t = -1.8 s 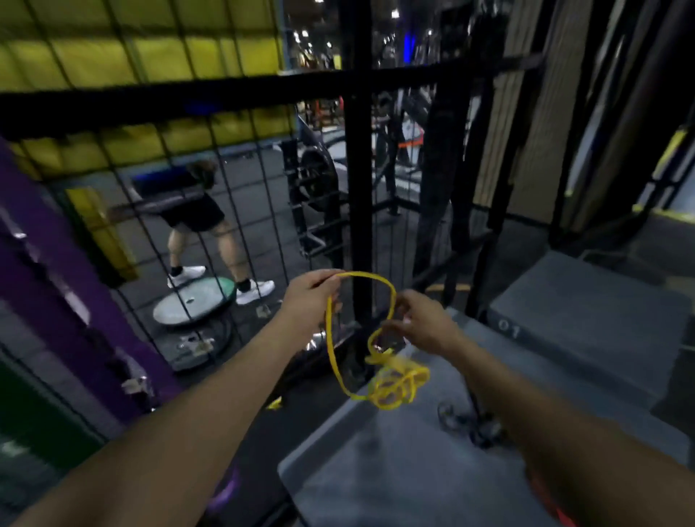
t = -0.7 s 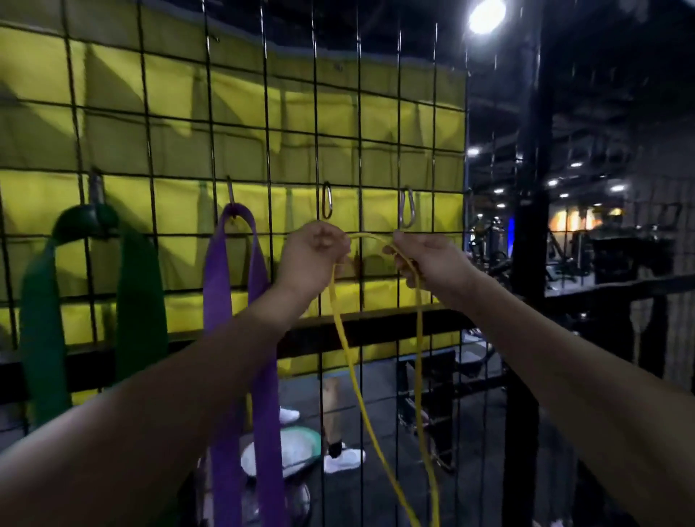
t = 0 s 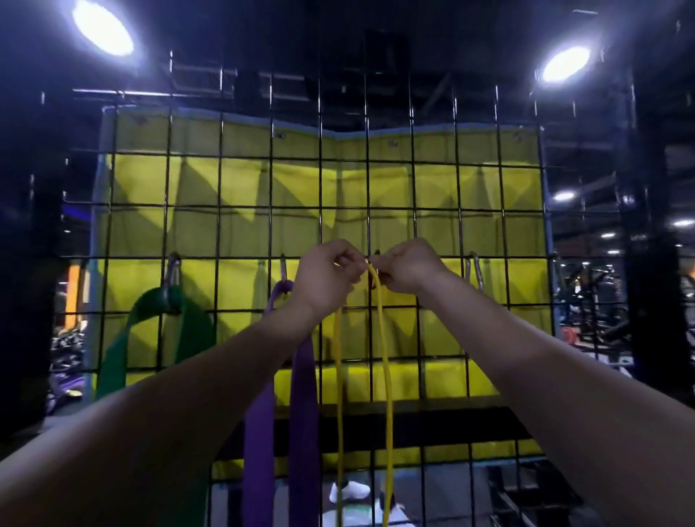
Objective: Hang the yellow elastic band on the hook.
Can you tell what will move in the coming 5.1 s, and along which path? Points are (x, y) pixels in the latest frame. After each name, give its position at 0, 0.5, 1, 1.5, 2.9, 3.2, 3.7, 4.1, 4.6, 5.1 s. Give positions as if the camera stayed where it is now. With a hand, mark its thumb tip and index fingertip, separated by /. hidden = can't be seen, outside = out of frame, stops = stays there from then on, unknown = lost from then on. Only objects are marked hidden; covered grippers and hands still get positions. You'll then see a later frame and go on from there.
yellow elastic band: (388, 391) (382, 383) (393, 380) (394, 377) (387, 381) (396, 385) (393, 416) (411, 441) (378, 424) (382, 424)
left hand: (362, 261)/(364, 262) (375, 261)/(375, 260) (375, 267)/(373, 269) (369, 260)/(365, 263) (370, 268)/(368, 272) (366, 284)/(368, 285) (370, 296)/(371, 282) (371, 321)/(374, 280) (371, 314)/(371, 282) (382, 332)/(382, 293)
right hand: (367, 260)/(376, 269) (366, 269)/(375, 270) (367, 267)/(371, 268) (370, 264)/(379, 266) (373, 265)/(375, 267) (372, 268)/(376, 265) (378, 297)/(386, 290) (410, 314)/(402, 292) (378, 266)/(379, 272) (396, 270)/(397, 275)

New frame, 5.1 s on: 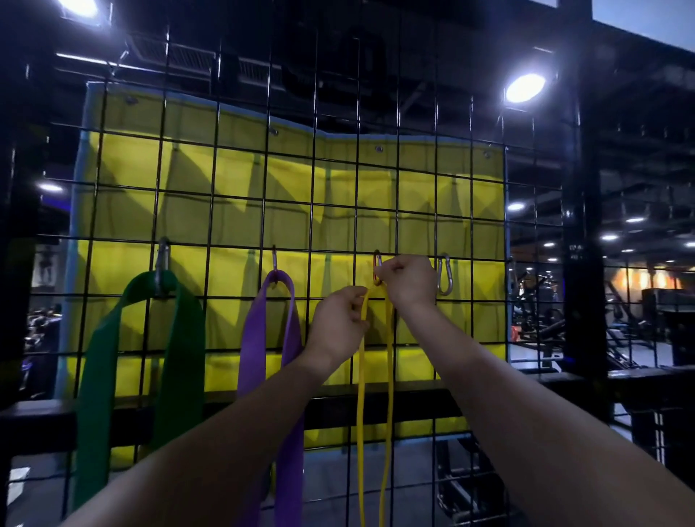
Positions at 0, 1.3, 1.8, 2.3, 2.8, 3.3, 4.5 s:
yellow elastic band: (362, 402) outside outside outside outside outside outside
left hand: (365, 320)/(365, 285) outside/(364, 512) outside outside outside outside outside
right hand: (379, 265)/(379, 269) outside outside outside outside outside outside

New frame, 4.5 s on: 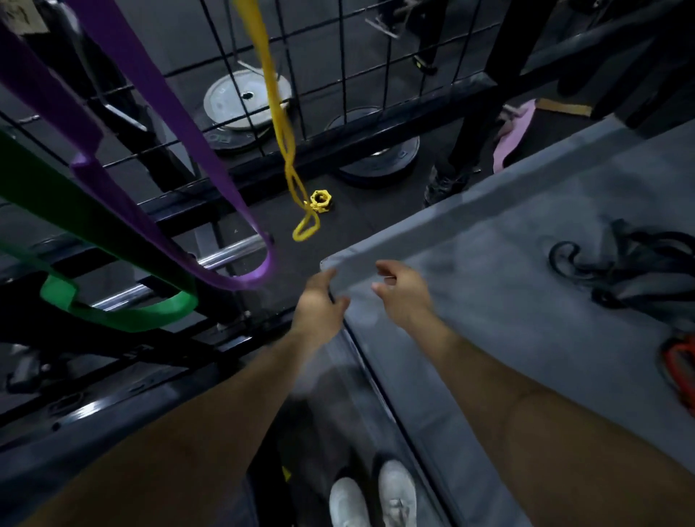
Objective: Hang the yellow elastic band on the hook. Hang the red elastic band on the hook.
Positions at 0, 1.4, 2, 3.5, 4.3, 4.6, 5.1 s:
red elastic band: (681, 367) outside outside hidden hidden hidden hidden
left hand: (346, 297)/(333, 270) (640, 416)/(639, 394) outside unknown
right hand: (374, 283)/(378, 261) outside/(694, 439) outside unknown

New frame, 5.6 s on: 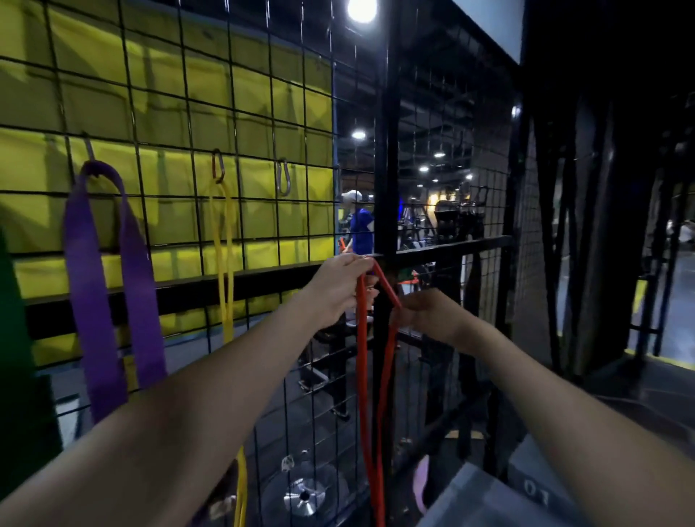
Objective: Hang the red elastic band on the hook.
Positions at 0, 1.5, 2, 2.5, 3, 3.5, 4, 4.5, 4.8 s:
red elastic band: (378, 397) (282, 269) (279, 262) (271, 265) (271, 259) (284, 262) (292, 278) (287, 282) (286, 287)
left hand: (373, 259)/(377, 265) (281, 171)/(282, 172) (282, 169)/(281, 168) (282, 167)/(282, 168) (281, 162)/(282, 163) (272, 178)/(276, 182) (279, 200)/(278, 197) (279, 188)/(276, 185) (277, 195)/(274, 190)
right hand: (391, 317)/(397, 328) (278, 165)/(283, 174) (276, 169)/(282, 170) (275, 168)/(280, 176) (279, 168)/(284, 175) (277, 165)/(286, 174) (281, 170)/(285, 178) (291, 186)/(290, 194) (281, 204)/(289, 201)

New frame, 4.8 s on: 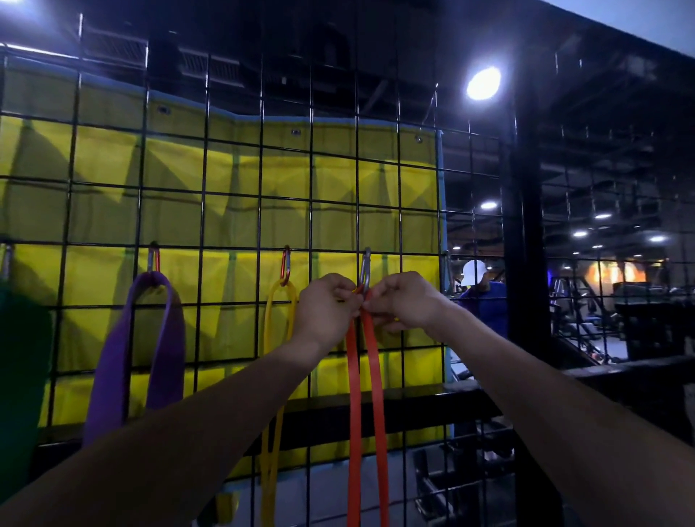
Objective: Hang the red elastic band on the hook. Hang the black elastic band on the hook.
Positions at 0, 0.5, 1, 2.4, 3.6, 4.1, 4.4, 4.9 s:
red elastic band: (377, 407) (411, 426) (373, 488) outside stops
left hand: (357, 294)/(355, 287) (366, 316)/(363, 302) (364, 363)/(360, 339) unknown
right hand: (362, 305)/(371, 303) (382, 308)/(375, 296) (409, 355)/(391, 330) unknown

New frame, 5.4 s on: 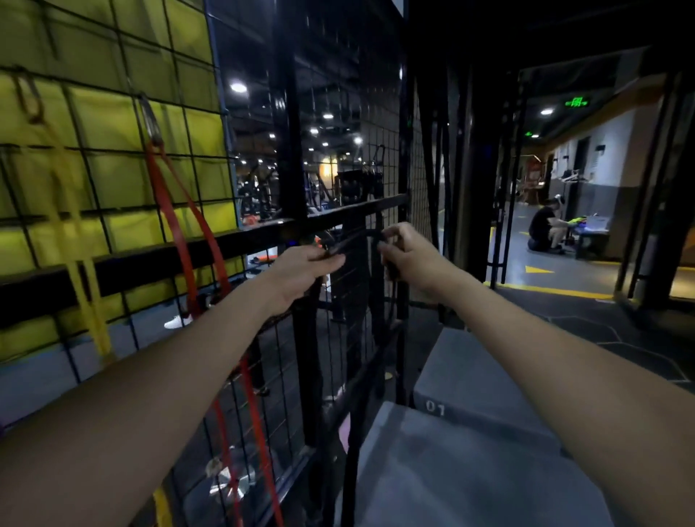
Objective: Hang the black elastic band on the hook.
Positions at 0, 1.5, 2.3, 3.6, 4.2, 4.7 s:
black elastic band: (375, 369) (222, 228) (221, 217) (225, 210) (222, 215) (234, 225)
left hand: (344, 257)/(346, 262) (240, 142)/(236, 139) (236, 132)/(228, 125) (244, 114)/(240, 118) (238, 135)/(237, 139) (249, 147)/(243, 144)
right hand: (377, 242)/(375, 240) (233, 122)/(239, 132) (228, 127)/(239, 137) (238, 123)/(239, 135) (233, 121)/(246, 135) (234, 127)/(236, 139)

